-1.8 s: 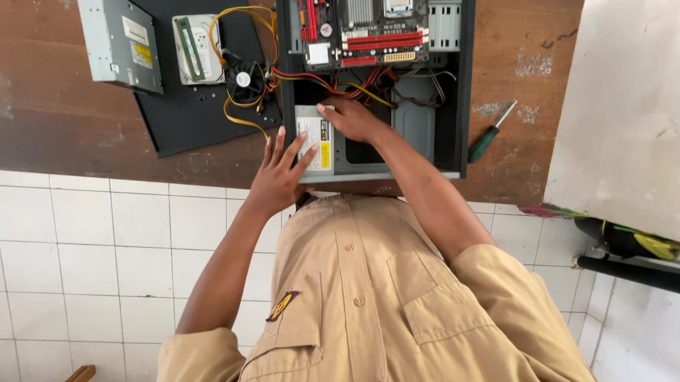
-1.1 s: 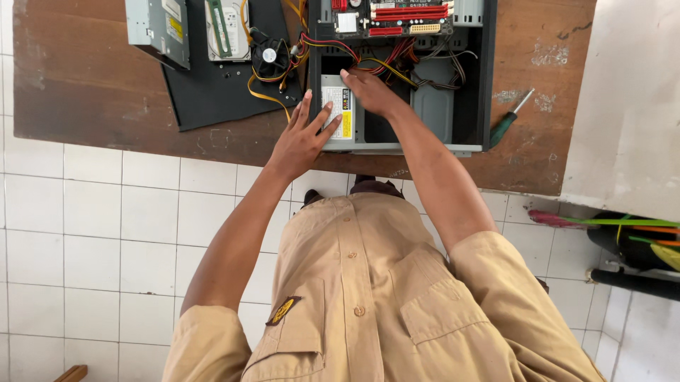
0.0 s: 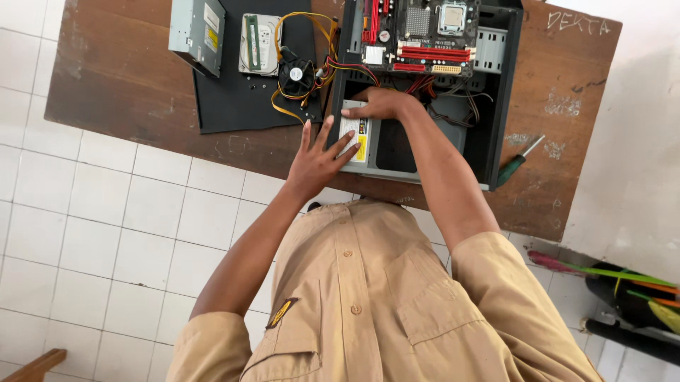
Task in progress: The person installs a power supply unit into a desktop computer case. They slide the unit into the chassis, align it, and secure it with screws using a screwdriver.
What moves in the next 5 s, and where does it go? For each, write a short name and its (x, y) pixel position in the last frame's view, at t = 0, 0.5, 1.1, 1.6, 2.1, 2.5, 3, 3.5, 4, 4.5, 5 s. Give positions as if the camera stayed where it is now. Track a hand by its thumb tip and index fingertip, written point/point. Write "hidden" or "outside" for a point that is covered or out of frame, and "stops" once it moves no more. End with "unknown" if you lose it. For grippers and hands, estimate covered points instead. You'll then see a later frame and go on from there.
grey power supply unit with yellow label: (355, 134) (356, 133) (356, 135) (357, 132) (357, 138) (357, 138) (358, 136) (361, 138) (362, 137) (359, 122) (356, 111)
open black computer case: (424, 86) (424, 86) (424, 86) (424, 86) (424, 86) (424, 86) (424, 86) (424, 86) (426, 88) (431, 82) (437, 79)
left hand: (338, 158)/(361, 144) (337, 154)/(363, 139) (326, 168)/(334, 136) (328, 167)/(337, 150) (339, 172)/(335, 148) (340, 173)/(334, 149) (332, 169)/(335, 148) (328, 167)/(341, 151) (347, 172)/(341, 151) (341, 158)/(336, 132) (338, 147)/(333, 120)
right hand: (342, 111)/(350, 107) (342, 107)/(346, 105) (344, 107)/(349, 104) (349, 113)/(350, 104) (351, 103)/(356, 125) (354, 102)/(357, 124) (355, 102)/(359, 122) (359, 103)/(363, 124) (354, 98)/(357, 115) (357, 84)/(359, 105) (359, 66)/(369, 99)

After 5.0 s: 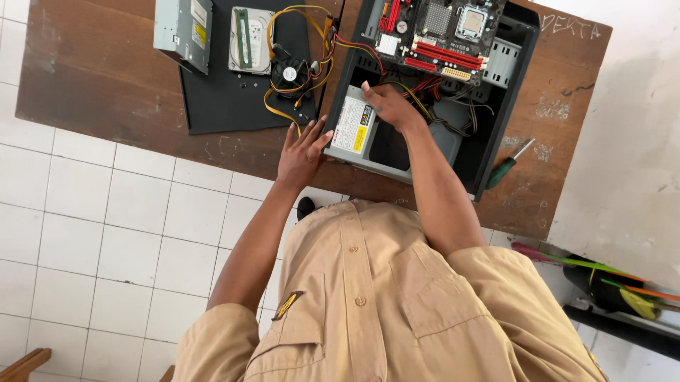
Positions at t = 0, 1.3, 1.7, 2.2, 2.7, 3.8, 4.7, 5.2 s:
grey power supply unit with yellow label: (355, 123) (356, 118) (358, 119) (357, 119) (355, 119) (355, 131) (358, 141) (359, 139)
small screw: hidden hidden hidden hidden (245, 83) (265, 136) hidden hidden
left hand: (335, 155)/(331, 130) (257, 90)/(253, 83) (258, 86)/(252, 84) (252, 85)/(244, 75) (255, 90)/(245, 85) (268, 138)/(271, 132) (330, 187)/(315, 176) (333, 184)/(327, 180)
right hand: (358, 78)/(368, 111) (360, 78)/(367, 105) (360, 76)/(366, 103) (361, 76)/(362, 102) (362, 78)/(360, 101) (357, 93)/(361, 116) (355, 106)/(360, 121) (363, 110)/(364, 118)

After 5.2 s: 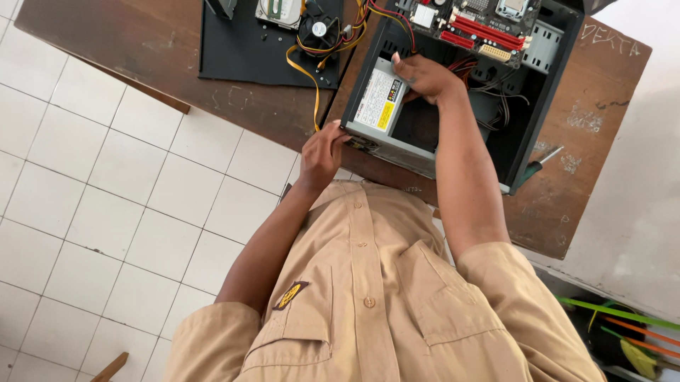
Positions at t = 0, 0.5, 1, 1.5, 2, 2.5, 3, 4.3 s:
left hand: (346, 135)/(341, 124) (338, 138)/(334, 123) (347, 136)/(344, 133) (345, 138)/(350, 134) (341, 131)/(343, 132) (344, 131)/(345, 133) (347, 129)/(349, 132) (346, 130)/(343, 108)

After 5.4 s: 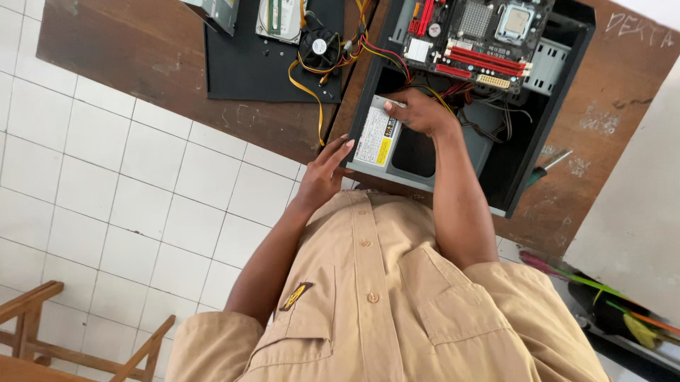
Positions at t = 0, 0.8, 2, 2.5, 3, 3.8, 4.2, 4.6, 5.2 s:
grey power supply unit with yellow label: (379, 134) (379, 136) (398, 131) (390, 127) (389, 126) (392, 138) (388, 144) stops
small screw: hidden hidden hidden hidden (266, 45) (405, 231) (378, 192) (378, 183) (377, 181)
left hand: (342, 162)/(355, 141) (367, 183)/(371, 143) (403, 158)/(404, 110) (396, 149)/(395, 106) (394, 146)/(394, 103) (402, 150)/(402, 109) (411, 154)/(406, 113) (408, 153)/(406, 108) (406, 151)/(401, 115)
right hand: (379, 106)/(375, 109) (379, 107)/(372, 105) (282, 68)/(291, 68) (283, 67)/(286, 63) (270, 56)/(272, 56) (401, 231)/(405, 226) (375, 196)/(379, 186) (374, 185)/(378, 180) (376, 182)/(376, 180)

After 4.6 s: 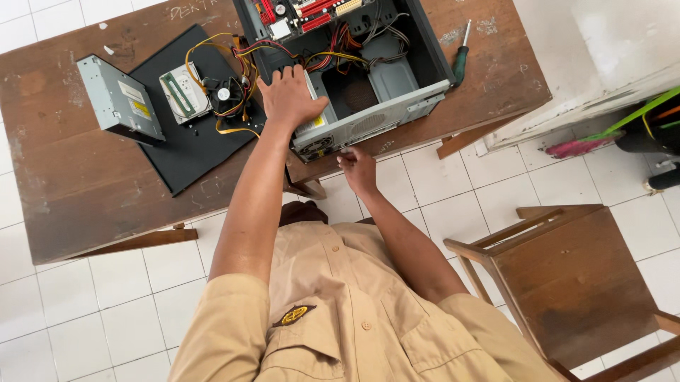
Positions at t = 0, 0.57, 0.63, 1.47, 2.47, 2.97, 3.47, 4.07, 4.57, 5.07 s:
right hand: (337, 157)/(339, 152) (338, 154)/(337, 153) (338, 155)/(336, 152) (344, 150)/(335, 152) (334, 148)/(345, 149) (330, 151)/(338, 150) (333, 150)/(335, 150) (329, 159)/(333, 150) (319, 167)/(324, 155) (317, 165)/(334, 153)

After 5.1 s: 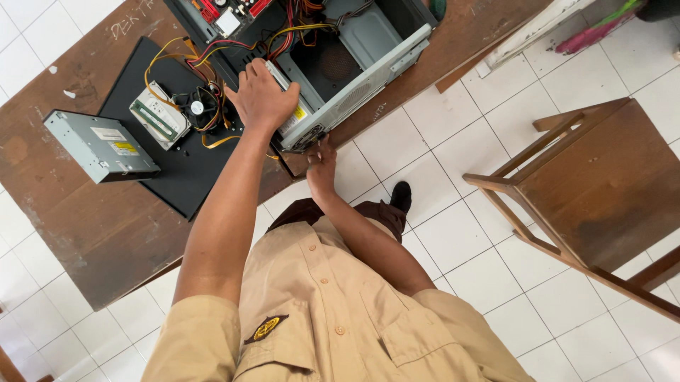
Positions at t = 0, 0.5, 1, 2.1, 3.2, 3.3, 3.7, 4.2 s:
right hand: (314, 154)/(327, 135) (318, 154)/(328, 132) (322, 150)/(326, 133) (327, 144)/(324, 135) (322, 143)/(323, 135) (323, 144)/(324, 135) (325, 142)/(326, 135) (325, 135)/(323, 138)

